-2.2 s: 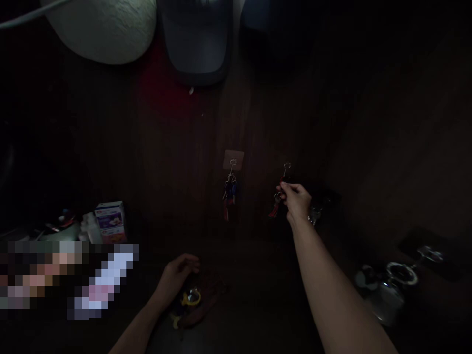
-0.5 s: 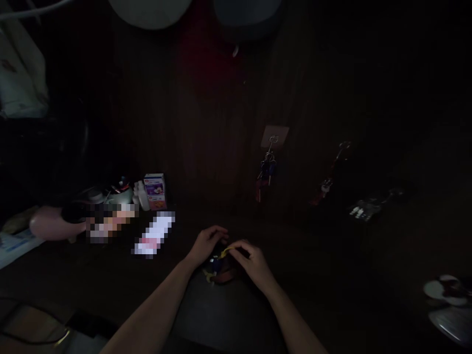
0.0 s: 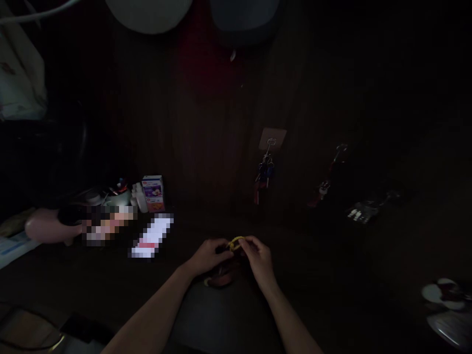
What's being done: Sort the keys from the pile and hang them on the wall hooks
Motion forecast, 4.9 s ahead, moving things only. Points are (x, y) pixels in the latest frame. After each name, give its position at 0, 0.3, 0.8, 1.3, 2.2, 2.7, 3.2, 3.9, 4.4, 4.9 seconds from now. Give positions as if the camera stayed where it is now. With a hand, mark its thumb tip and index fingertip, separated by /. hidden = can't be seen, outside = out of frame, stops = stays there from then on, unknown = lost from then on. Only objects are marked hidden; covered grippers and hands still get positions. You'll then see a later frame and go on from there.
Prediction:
blue-headed key with yellow loop: (233, 246) (235, 240) (234, 246) (233, 246) (235, 244) (247, 245) (278, 232) (340, 181) (338, 168) (341, 176)
left hand: (233, 254)/(234, 253) (229, 240)/(233, 237) (228, 243)/(230, 241) (230, 250)/(233, 241) (227, 239)/(240, 254) (224, 233)/(237, 252) (221, 229)/(225, 229) stops
right hand: (241, 239)/(239, 243) (247, 235)/(244, 239) (249, 236)/(246, 233) (248, 237)/(245, 233) (249, 236)/(247, 233) (262, 234)/(259, 236) (291, 225)/(287, 223) (350, 169)/(353, 165) (336, 165)/(336, 159) (337, 178)/(339, 168)

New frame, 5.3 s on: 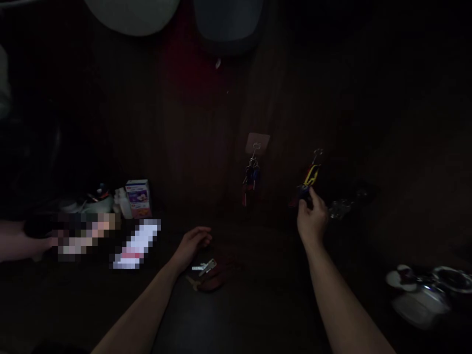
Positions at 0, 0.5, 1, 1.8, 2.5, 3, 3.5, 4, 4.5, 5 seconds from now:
keys with red loop: (208, 266) (208, 266) (208, 266) (218, 255) (220, 252) (218, 249) (221, 244) (229, 238) (266, 220) (318, 180)
left hand: (208, 233)/(210, 231) (207, 233)/(210, 231) (210, 237)/(214, 236) (219, 250)/(222, 251) (217, 242)/(219, 242) (215, 236)/(217, 238) (215, 241)/(216, 237) (210, 233)/(209, 230) (210, 236)/(211, 234) (211, 236)/(211, 234)
right hand: (303, 200)/(308, 187) (247, 237)/(240, 233) (227, 258)/(222, 257) (228, 249)/(225, 244) (224, 250)/(222, 250) (226, 249)/(225, 251) (226, 248)/(224, 241) (233, 242)/(232, 244) (267, 225)/(267, 224) (319, 182)/(321, 183)

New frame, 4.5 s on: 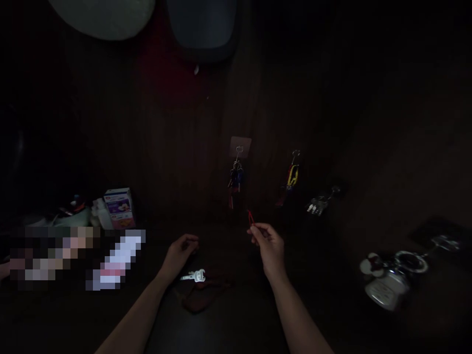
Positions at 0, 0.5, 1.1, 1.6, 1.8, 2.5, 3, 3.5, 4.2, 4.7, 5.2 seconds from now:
keys with red loop: (251, 221) (297, 180) (297, 177) (297, 179) (294, 182) (290, 183) stops
silver key with red cord: (197, 276) (197, 276) (197, 276) (197, 276) (197, 276) (197, 276) (197, 276) (197, 276) (212, 254) (210, 247) (208, 243)
left hand: (198, 242)/(198, 240) (198, 242)/(199, 240) (198, 241)/(198, 240) (198, 241)/(198, 240) (198, 241)/(198, 240) (197, 243)/(198, 241) (196, 242)/(198, 241) (204, 251)/(207, 253) (211, 271)/(212, 263) (205, 244)/(214, 243) (204, 251)/(209, 235)
right hand: (253, 227)/(253, 226) (298, 181)/(299, 183) (296, 172)/(298, 175) (294, 175)/(297, 177) (293, 180)/(296, 181) (268, 220)/(272, 217) (232, 248)/(231, 247) (218, 265)/(216, 268) (224, 247)/(217, 246) (229, 242)/(227, 230) (226, 244)/(226, 237)

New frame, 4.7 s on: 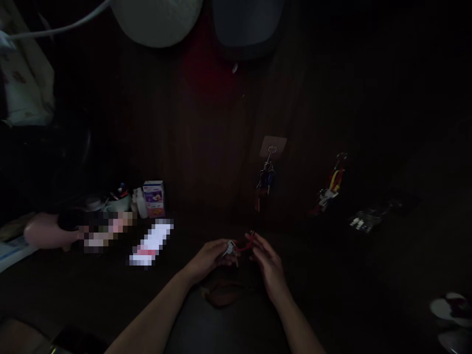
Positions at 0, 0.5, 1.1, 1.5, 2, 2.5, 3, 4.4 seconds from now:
silver key with red cord: (235, 247) (234, 243) (233, 245) (235, 246) (234, 248) (233, 244) (236, 244) (344, 189)
left hand: (230, 243)/(238, 244) (229, 250)/(234, 235) (234, 261)/(235, 238) (229, 246)/(235, 261) (231, 248)/(234, 253) (220, 236)/(233, 246) (220, 235)/(233, 245) (230, 248)/(231, 246)
right hand: (254, 246)/(252, 233) (251, 247)/(250, 239) (252, 247)/(251, 240) (251, 247)/(250, 239) (250, 248)/(249, 240) (253, 246)/(252, 235) (257, 247)/(255, 238) (357, 179)/(353, 178)

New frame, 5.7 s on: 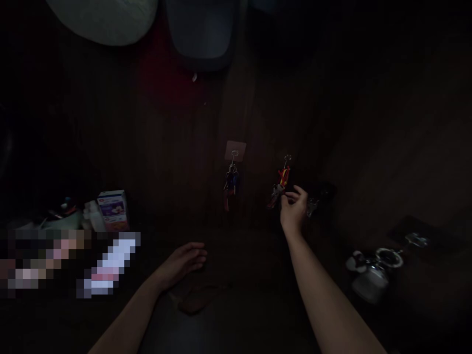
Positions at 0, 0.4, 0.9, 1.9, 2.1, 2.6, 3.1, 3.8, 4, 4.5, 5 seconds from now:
brass key with brown strap: (198, 298) (198, 298) (197, 297) (218, 257) (220, 254) (218, 251) (218, 248) (217, 245) (217, 246) (219, 248) (222, 251)
left hand: (200, 250)/(203, 246) (199, 252)/(201, 247) (200, 255)/(201, 252) (205, 262)/(212, 255) (204, 260)/(210, 252) (205, 262)/(211, 254) (205, 266)/(210, 252) (200, 254)/(209, 254) (198, 252)/(210, 253) (200, 254)/(206, 254) (207, 264)/(210, 259)
right hand: (284, 195)/(293, 186) (259, 227)/(259, 219) (210, 283)/(209, 281) (233, 241)/(235, 242) (237, 241)/(240, 239) stops

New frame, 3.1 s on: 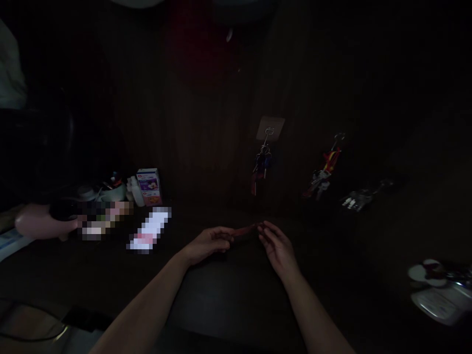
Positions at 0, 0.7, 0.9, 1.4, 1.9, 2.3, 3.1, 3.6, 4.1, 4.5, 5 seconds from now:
brass key with brown strap: (244, 231) (244, 228) (243, 229) (246, 231) (249, 234) (250, 233) (326, 184) (338, 164) (327, 168) (328, 164) (328, 169)
left hand: (232, 245)/(236, 234) (226, 234)/(235, 235) (224, 232)/(236, 234) (227, 234)/(232, 235) (233, 244)/(235, 240) (232, 240)/(235, 235) (232, 236)/(234, 236) (232, 236)/(234, 235) (233, 236)/(235, 235) (232, 237)/(234, 236) (232, 244)/(235, 243)
right hand: (264, 229)/(266, 223) (264, 228)/(265, 222) (264, 228)/(266, 222) (266, 227)/(266, 223) (267, 230)/(269, 223) (270, 229)/(272, 226) (352, 170)/(359, 172) (350, 143)/(355, 145) (333, 148)/(336, 152) (325, 175)/(330, 177) (276, 243)/(273, 242)

